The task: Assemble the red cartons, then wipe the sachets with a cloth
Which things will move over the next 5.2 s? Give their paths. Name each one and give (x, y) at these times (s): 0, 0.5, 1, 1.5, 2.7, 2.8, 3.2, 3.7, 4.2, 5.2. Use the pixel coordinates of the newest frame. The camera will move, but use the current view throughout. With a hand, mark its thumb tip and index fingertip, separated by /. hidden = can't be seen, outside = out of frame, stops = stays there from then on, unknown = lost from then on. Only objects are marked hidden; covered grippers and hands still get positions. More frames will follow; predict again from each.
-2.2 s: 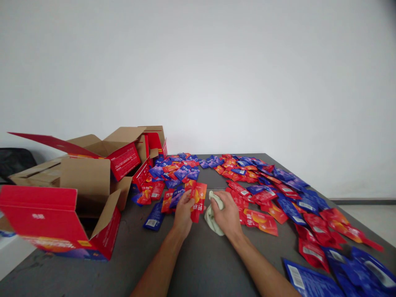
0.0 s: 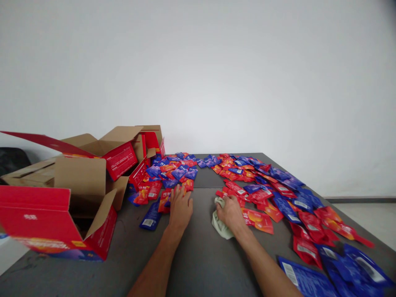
pale green cloth: (221, 224) (226, 225) (217, 238) (212, 227) (207, 220) (209, 217) (202, 227) (205, 218) (201, 222) (209, 227)
red sachet: hidden hidden (201, 196) (195, 199) (197, 206) (199, 206) (204, 195) (196, 199) (196, 195) (194, 194)
red sachet: hidden (231, 187) (209, 188) stops
left hand: (191, 200)/(192, 193) (205, 213)/(204, 200) (200, 208)/(203, 202) (202, 213)/(204, 208) (202, 217)/(204, 191) (202, 218)/(206, 192) (198, 216)/(200, 190) (194, 197)/(191, 189) (193, 193)/(200, 194) (197, 199)/(194, 186)
right hand: (219, 204)/(221, 201) (220, 205)/(223, 199) (208, 217)/(207, 212) (209, 205)/(210, 205) (205, 203)/(203, 193) (210, 199)/(208, 192) (200, 210)/(191, 206) (209, 200)/(206, 193) (201, 207)/(198, 199) (208, 205)/(202, 200)

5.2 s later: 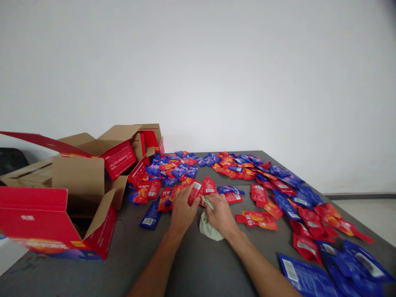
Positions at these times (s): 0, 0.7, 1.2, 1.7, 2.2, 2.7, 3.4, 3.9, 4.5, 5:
pale green cloth: (209, 225) (218, 239) (217, 243) (206, 231) (206, 228) (209, 217) (202, 225) (210, 217) (213, 228) (220, 228)
red sachet: (194, 193) (176, 197) (176, 197) (176, 197) (176, 197) (176, 197) (176, 197) (176, 197) hidden hidden
red sachet: hidden (203, 200) (201, 198) (201, 196) (201, 196) (198, 194) (200, 192) (200, 204) (184, 190) (177, 191)
red sachet: (232, 197) (232, 197) (232, 197) (232, 197) (232, 197) (232, 197) (232, 197) hidden hidden (212, 208)
left hand: (198, 197)/(194, 185) (201, 203)/(201, 202) (200, 201)/(196, 192) (202, 213)/(205, 191) (201, 213)/(204, 191) (196, 203)/(193, 187) (196, 192)/(204, 190) (201, 196)/(208, 195) (192, 200)/(196, 193) (177, 199)/(177, 191)
right hand: (208, 204)/(202, 199) (214, 214)/(210, 214) (209, 218)/(203, 217) (203, 207)/(198, 202) (203, 207)/(195, 204) (213, 197)/(213, 191) (200, 207)/(198, 201) (212, 197)/(208, 192) (211, 203)/(207, 201) (221, 202)/(221, 201)

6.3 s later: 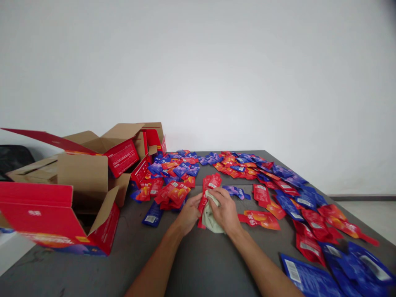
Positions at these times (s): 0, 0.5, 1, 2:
pale green cloth: (212, 219) (210, 221) (204, 221) (207, 231)
red sachet: (203, 208) (200, 198) (198, 202) (202, 202)
left hand: (206, 217)/(212, 194) (199, 198)/(199, 190) (198, 193)/(200, 191) (202, 196)/(205, 188)
right hand: (211, 199)/(207, 193) (210, 201)/(206, 196) (205, 204)/(203, 198) (202, 211)/(194, 207)

